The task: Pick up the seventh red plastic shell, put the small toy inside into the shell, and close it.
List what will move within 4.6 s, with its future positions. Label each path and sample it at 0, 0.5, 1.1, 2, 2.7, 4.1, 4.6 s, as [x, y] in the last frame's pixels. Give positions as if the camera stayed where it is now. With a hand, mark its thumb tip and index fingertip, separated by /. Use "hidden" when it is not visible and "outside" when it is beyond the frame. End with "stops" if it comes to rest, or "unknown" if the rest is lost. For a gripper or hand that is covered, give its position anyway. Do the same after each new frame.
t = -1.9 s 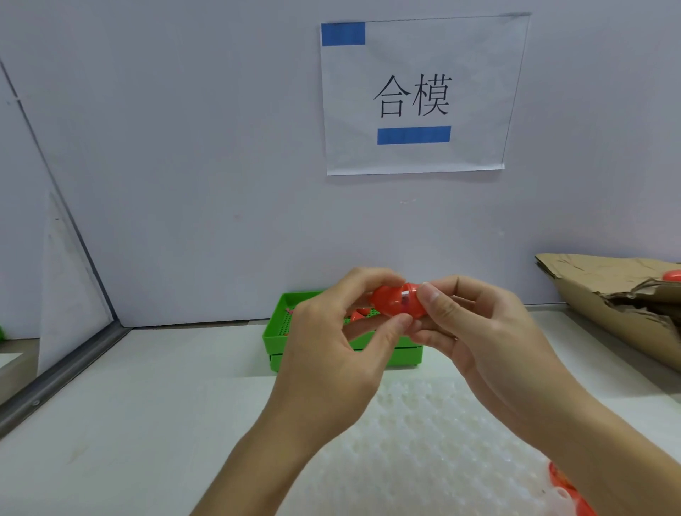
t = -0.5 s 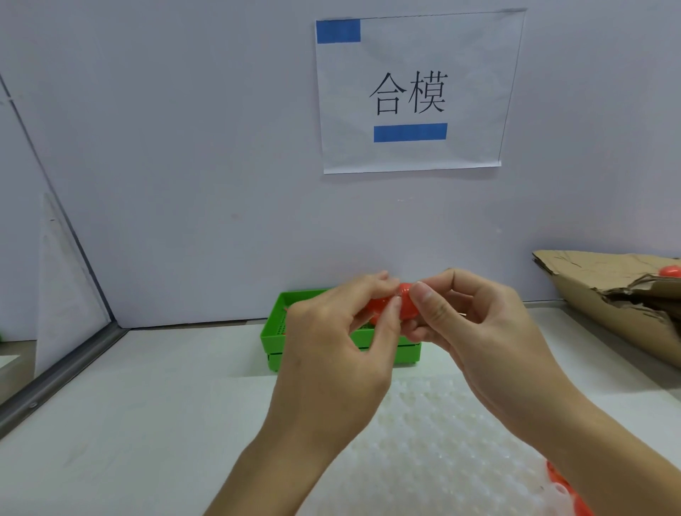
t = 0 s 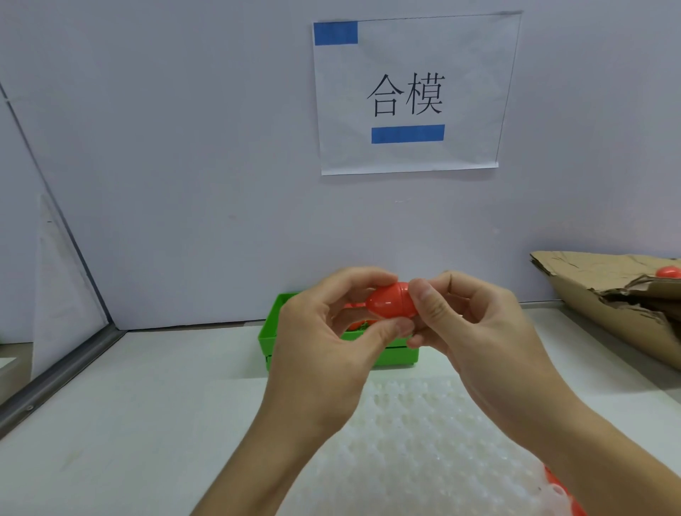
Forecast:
red plastic egg shell: [393, 301] [392, 315] [392, 305] [410, 318] [415, 308] [393, 308] [382, 320]
left hand: [414, 324]/[403, 280] [393, 330]/[410, 302] [430, 321]/[400, 282] [435, 349]/[450, 295] [428, 326]/[416, 304] [424, 325]/[399, 277] [403, 343]/[387, 304]
right hand: [420, 284]/[396, 303] [407, 308]/[407, 321] [412, 281]/[385, 295] [404, 326]/[382, 313] [439, 256]/[374, 316] [407, 305]/[376, 297] [368, 339]/[382, 318]

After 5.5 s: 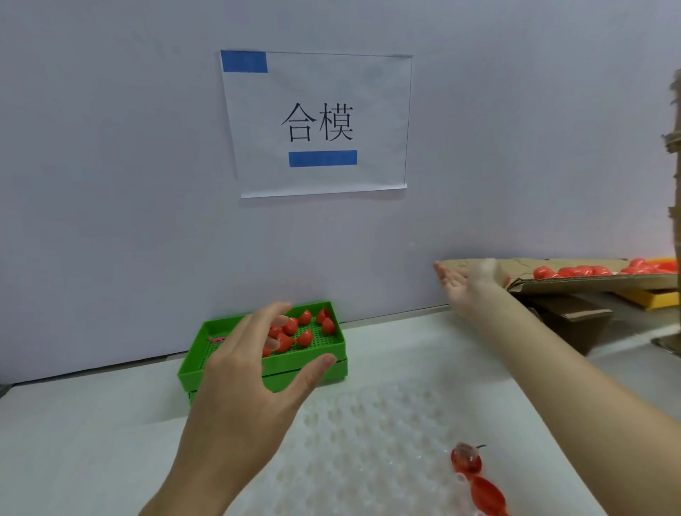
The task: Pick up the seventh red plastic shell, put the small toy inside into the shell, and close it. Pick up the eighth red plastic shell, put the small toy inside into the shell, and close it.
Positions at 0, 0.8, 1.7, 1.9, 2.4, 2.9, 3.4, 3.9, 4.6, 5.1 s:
red plastic egg shell with small toy: [476, 477] [476, 477] [479, 484] [479, 484] [478, 481] [413, 427] [324, 423] [319, 435] [310, 406] [312, 414]
left hand: [333, 362]/[303, 304] [323, 378]/[327, 377] [342, 393]/[346, 395] [356, 400]/[358, 406] [382, 410]/[383, 414] [368, 420]/[358, 380] [316, 421]/[321, 400] [316, 449]/[303, 423] [311, 421]/[299, 400] [314, 434]/[304, 412]
right hand: [472, 272]/[446, 270] [432, 397]/[428, 405] [485, 469]/[471, 475] [479, 465]/[466, 472] [485, 462]/[467, 464] [411, 406]/[402, 413] [332, 394]/[310, 412] [338, 440]/[323, 411] [328, 408]/[316, 395] [330, 412]/[316, 400]

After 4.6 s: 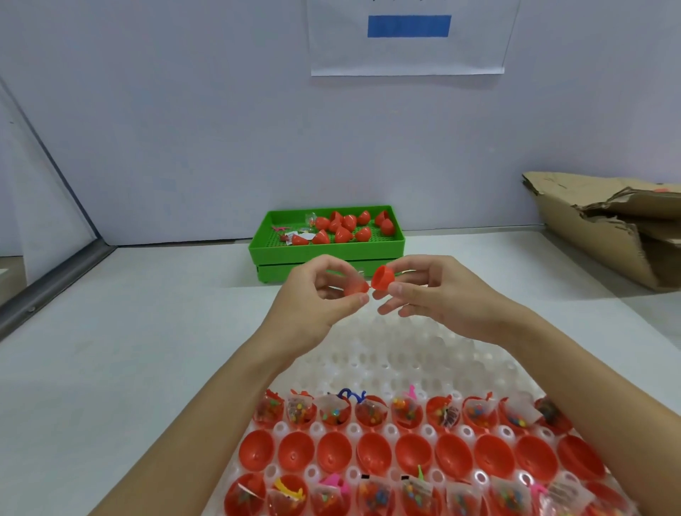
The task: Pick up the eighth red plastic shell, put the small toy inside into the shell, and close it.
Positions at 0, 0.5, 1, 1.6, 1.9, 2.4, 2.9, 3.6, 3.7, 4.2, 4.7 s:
red plastic egg shell with small toy: [371, 282] [373, 289] [366, 293] [353, 307] [345, 289] [336, 280] [340, 295] stops
left hand: [370, 295]/[360, 276] [373, 306]/[364, 288] [364, 303]/[354, 285] [351, 309]/[346, 296] [339, 292]/[339, 281] [327, 291]/[326, 276] [342, 307]/[330, 288] [345, 315]/[339, 287] stops
right hand: [389, 285]/[376, 276] [389, 290]/[375, 281] [404, 270]/[381, 264] [415, 265]/[402, 267] [392, 275]/[378, 276] [373, 276]/[359, 278] [359, 303]/[353, 280] [355, 302]/[351, 282] [355, 302]/[350, 279] [349, 308]/[338, 294] [352, 305]/[348, 291]

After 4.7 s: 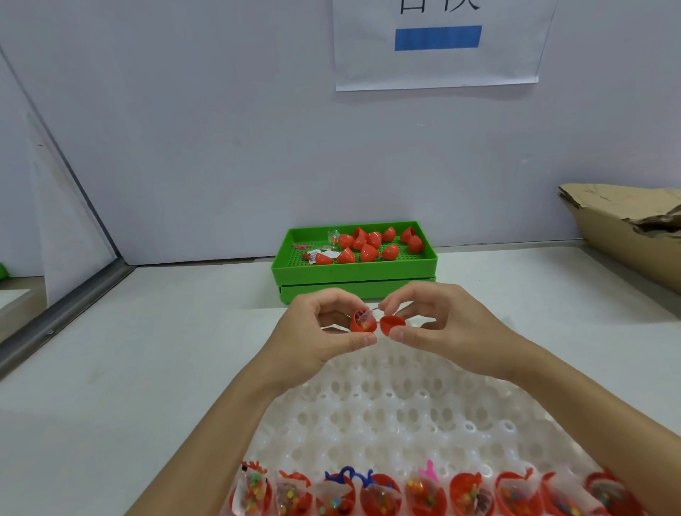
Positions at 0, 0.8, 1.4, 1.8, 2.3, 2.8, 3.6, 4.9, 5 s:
left hand: [377, 341]/[369, 316] [381, 346]/[375, 314] [380, 342]/[375, 324] [382, 343]/[373, 307] [372, 329]/[368, 321] [375, 327]/[382, 322] [381, 342]/[377, 318] stops
right hand: [387, 332]/[382, 316] [388, 322]/[378, 319] [395, 332]/[391, 281] [393, 332]/[387, 283] [391, 331]/[383, 293] [394, 329]/[384, 297] [388, 337]/[380, 302] [385, 342]/[373, 325] [384, 345]/[372, 325]

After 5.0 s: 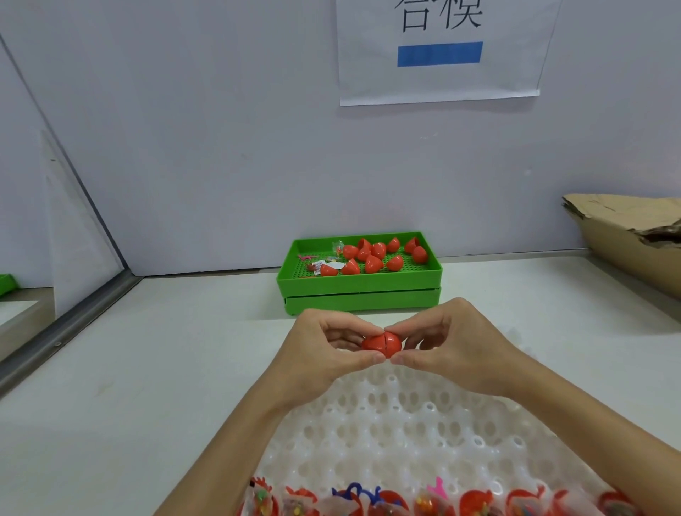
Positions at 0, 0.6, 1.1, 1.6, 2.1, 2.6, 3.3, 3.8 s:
left hand: [386, 357]/[385, 330] [386, 357]/[387, 332] [386, 357]/[389, 333] [391, 360]/[394, 341] [385, 352]/[386, 322] [391, 352]/[395, 327] [384, 364]/[386, 330] [379, 362]/[390, 337]
right hand: [390, 357]/[378, 338] [390, 358]/[376, 335] [388, 356]/[375, 337] [394, 357]/[386, 350] [390, 352]/[391, 333] [389, 351]/[382, 330] [389, 350]/[383, 332] [389, 351]/[388, 347]

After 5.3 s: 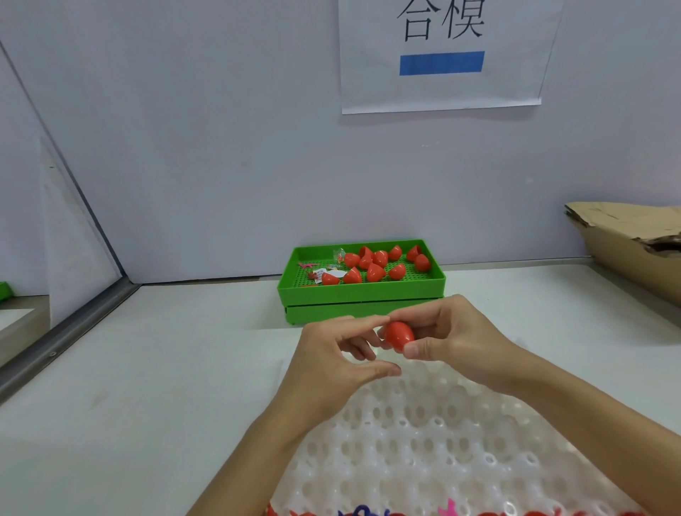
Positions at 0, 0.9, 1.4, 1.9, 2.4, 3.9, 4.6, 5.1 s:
red plastic egg shell with small toy: [399, 336] [384, 329] [378, 323] [378, 325] [384, 344] [392, 347] [366, 326] [409, 296]
left hand: [405, 369]/[399, 313] [387, 340]/[391, 326] [374, 322]/[383, 329] [387, 333]/[377, 325] [399, 362]/[381, 333] [398, 359]/[403, 326] [380, 336]/[357, 316] [408, 367]/[379, 324]
right hand: [399, 353]/[380, 321] [386, 339]/[365, 321] [385, 353]/[381, 311] [386, 351]/[378, 302] [381, 347]/[364, 328] [383, 347]/[370, 353] [379, 344]/[386, 324] [416, 284]/[405, 290]

